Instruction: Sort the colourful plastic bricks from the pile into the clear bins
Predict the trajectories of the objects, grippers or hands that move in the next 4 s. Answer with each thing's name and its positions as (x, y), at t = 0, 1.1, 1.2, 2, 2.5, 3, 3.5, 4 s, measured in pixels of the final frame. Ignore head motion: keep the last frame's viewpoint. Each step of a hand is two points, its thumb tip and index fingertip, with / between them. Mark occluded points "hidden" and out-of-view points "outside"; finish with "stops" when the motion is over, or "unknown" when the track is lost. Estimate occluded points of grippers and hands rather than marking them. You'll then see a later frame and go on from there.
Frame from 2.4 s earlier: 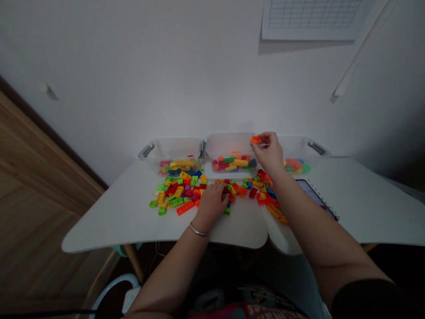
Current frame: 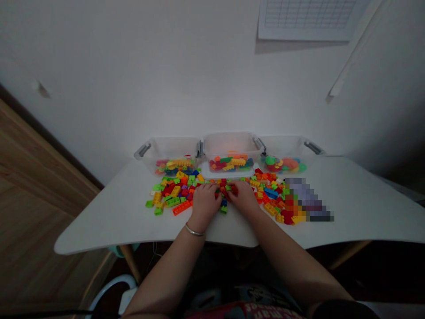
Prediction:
small light green brick: (229, 187) (247, 146) (247, 146) hidden hidden hidden hidden hidden
small orange brick: hidden hidden hidden hidden (235, 189) (237, 191) (238, 189) (254, 141)
right hand: (230, 191)/(227, 186) (247, 147)/(248, 143) (247, 147)/(247, 144) (247, 155)/(244, 150) (235, 194)/(231, 185) (238, 195)/(233, 191) (237, 192)/(233, 184) (250, 145)/(254, 138)

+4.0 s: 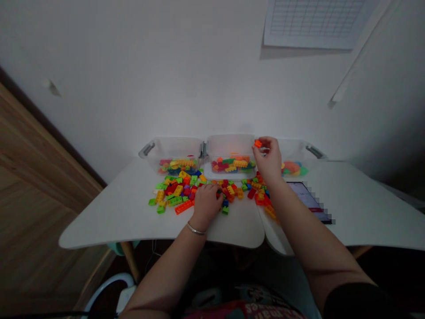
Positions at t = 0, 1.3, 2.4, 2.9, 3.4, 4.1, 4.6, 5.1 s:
small yellow brick: (240, 192) (240, 192) (242, 192) (252, 150) (246, 149) hidden hidden hidden
right hand: (254, 147)/(258, 141) (243, 181)/(242, 174) (239, 194)/(240, 183) (250, 155)/(252, 147) (243, 150)/(248, 142) (254, 182)/(256, 173) (247, 195)/(249, 182) (250, 195)/(252, 186)

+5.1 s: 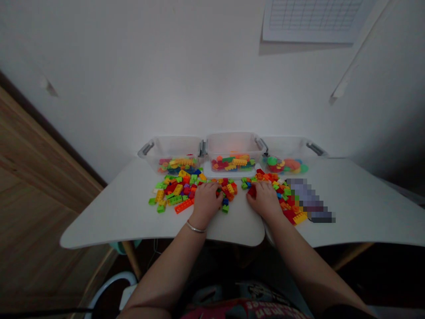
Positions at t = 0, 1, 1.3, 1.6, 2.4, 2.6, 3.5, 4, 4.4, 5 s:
red brick: (252, 191) (262, 167) (251, 140) (236, 140) hidden hidden hidden hidden hidden hidden
yellow brick: (230, 189) (230, 189) (230, 189) (230, 189) (230, 189) (230, 189) (232, 188) (238, 183) (241, 175) (232, 141)
right hand: (249, 193)/(252, 184) (255, 170)/(259, 161) (246, 146)/(254, 135) (232, 143)/(237, 139) (238, 153)/(237, 148) (235, 179)/(229, 174) (236, 193)/(228, 185) (237, 187)/(237, 179) (240, 178)/(243, 172) (231, 144)/(235, 140)

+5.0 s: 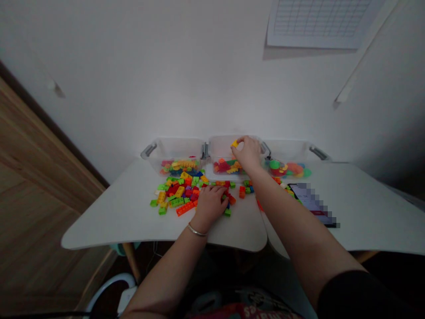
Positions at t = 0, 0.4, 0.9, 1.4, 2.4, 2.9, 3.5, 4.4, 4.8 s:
small yellow brick: hidden hidden hidden hidden hidden hidden (235, 201) (238, 151) hidden
left hand: (227, 198)/(227, 188) (228, 197)/(227, 188) (227, 198)/(227, 189) (225, 196)/(228, 190) (192, 186)/(180, 178) (203, 187)/(191, 176) (206, 188)/(198, 177) stops
right hand: (235, 147)/(238, 143) (232, 150)/(237, 145) (234, 158)/(233, 152) (238, 194)/(235, 183) (226, 204)/(225, 190) (229, 205)/(224, 192) (234, 200)/(232, 199) (243, 151)/(242, 150) (241, 150)/(240, 151)

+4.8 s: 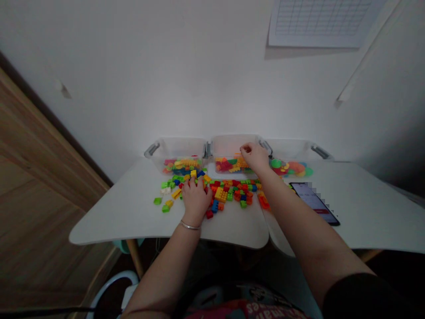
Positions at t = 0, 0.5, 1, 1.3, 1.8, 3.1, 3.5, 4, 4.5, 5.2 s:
small orange brick: hidden hidden (238, 196) (238, 195) (237, 193) (249, 145) hidden hidden hidden hidden
right hand: (242, 149)/(241, 149) (243, 184)/(240, 183) (237, 197)/(237, 194) (238, 196)/(237, 196) (239, 196)/(238, 198) (247, 147)/(247, 143) (245, 150)/(245, 148) (249, 173)/(247, 171) (238, 196)/(236, 193) (237, 195)/(236, 191)

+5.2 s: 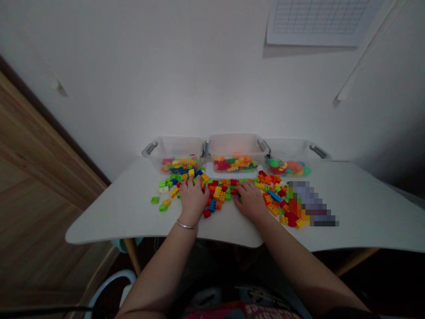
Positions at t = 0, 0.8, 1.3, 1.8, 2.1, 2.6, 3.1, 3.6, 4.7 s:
small orange brick: hidden hidden (235, 187) (230, 189) (233, 189) (246, 163) (243, 150) hidden hidden
left hand: (206, 186)/(200, 177) (206, 186)/(200, 176) (215, 185)/(215, 175) (223, 192)/(224, 186) (219, 190)/(221, 185) (217, 191)/(217, 180) (217, 193)/(217, 185) (217, 193)/(217, 185) (213, 189)/(216, 184)
right hand: (235, 194)/(233, 190) (241, 190)/(239, 190) (238, 186)/(234, 185) (232, 190)/(231, 190) (235, 188)/(233, 189) (250, 164)/(248, 163) (249, 147)/(249, 149) (248, 156)/(246, 150) (225, 191)/(227, 188)

